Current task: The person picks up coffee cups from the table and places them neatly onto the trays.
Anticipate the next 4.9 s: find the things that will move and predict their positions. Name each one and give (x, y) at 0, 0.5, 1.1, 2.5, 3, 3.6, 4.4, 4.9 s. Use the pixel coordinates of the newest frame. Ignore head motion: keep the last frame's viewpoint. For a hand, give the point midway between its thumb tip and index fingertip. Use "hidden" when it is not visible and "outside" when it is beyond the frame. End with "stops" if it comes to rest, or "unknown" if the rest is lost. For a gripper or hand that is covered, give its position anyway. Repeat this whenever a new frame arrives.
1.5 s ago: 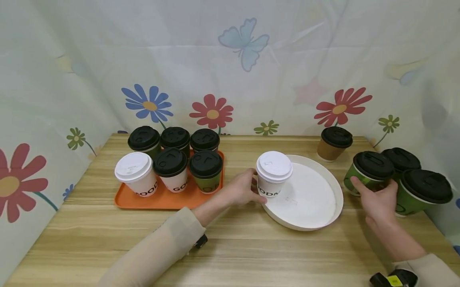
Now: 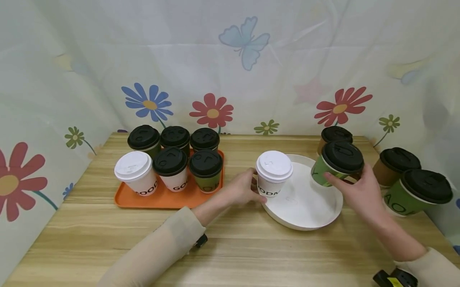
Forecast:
green coffee cup with black lid: (336, 164) (312, 168) (300, 160) (289, 153) stops
right hand: (335, 162) (313, 169) (302, 162) (297, 159) (316, 169) (355, 192) (406, 201) (414, 188)

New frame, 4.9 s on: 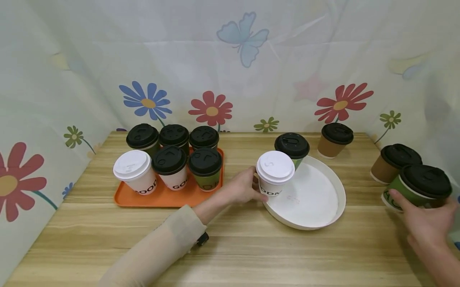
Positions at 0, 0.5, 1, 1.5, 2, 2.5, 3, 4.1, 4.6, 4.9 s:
green coffee cup with black lid: (417, 188) (416, 189) (397, 180) (366, 169) (339, 170) (326, 171) (326, 166) (324, 162) stops
right hand: (415, 185) (418, 189) (398, 180) (369, 170) (345, 170) (331, 170) (331, 164) (342, 167) (340, 184) (338, 182)

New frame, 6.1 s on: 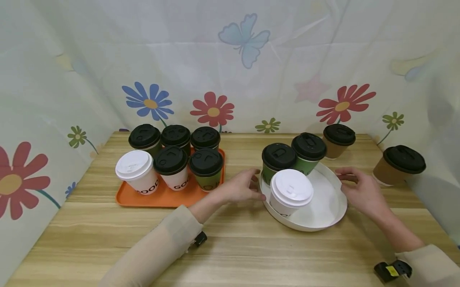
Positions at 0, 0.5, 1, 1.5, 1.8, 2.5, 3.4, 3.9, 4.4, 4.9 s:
green coffee cup with black lid: (277, 163) (277, 169) (277, 174) stops
green coffee cup with black lid: (308, 153) (302, 152) (296, 152) stops
brown coffee cup with black lid: (398, 165) (398, 165) (398, 165) (398, 165) (398, 165) (401, 164) (398, 165) (383, 162) (363, 159) (343, 165)
white coffee cup with white lid: (290, 193) (297, 198) (305, 201) (309, 203) stops
left hand: (266, 183) (268, 182) (271, 183) (272, 185) (272, 186) (273, 186) (275, 189) stops
right hand: (338, 177) (337, 172) (335, 169) (349, 171) (376, 168) (407, 164) (405, 162) (390, 158) (368, 155) (348, 161)

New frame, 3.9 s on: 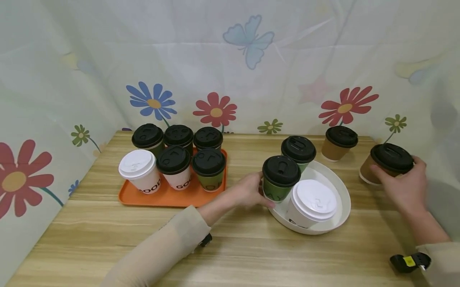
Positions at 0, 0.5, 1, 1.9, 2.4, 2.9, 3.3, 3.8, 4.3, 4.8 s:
brown coffee cup with black lid: (385, 164) (366, 161) (345, 166) (331, 172) (328, 167) stops
right hand: (392, 161) (371, 157) (350, 162) (336, 169) (333, 164) (334, 165) (342, 167) (353, 161) (349, 142) (343, 135)

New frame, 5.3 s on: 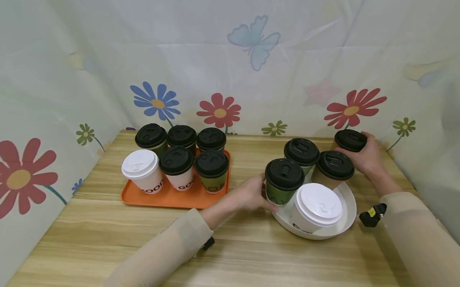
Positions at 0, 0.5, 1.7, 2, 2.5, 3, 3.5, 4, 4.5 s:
brown coffee cup with black lid: (349, 143) (358, 154) (384, 177) (382, 183) (365, 194) (354, 198) (349, 199) stops
right hand: (352, 139) (360, 147) (387, 168) (383, 174) (364, 187) (352, 193) (347, 195) (350, 208) (347, 208)

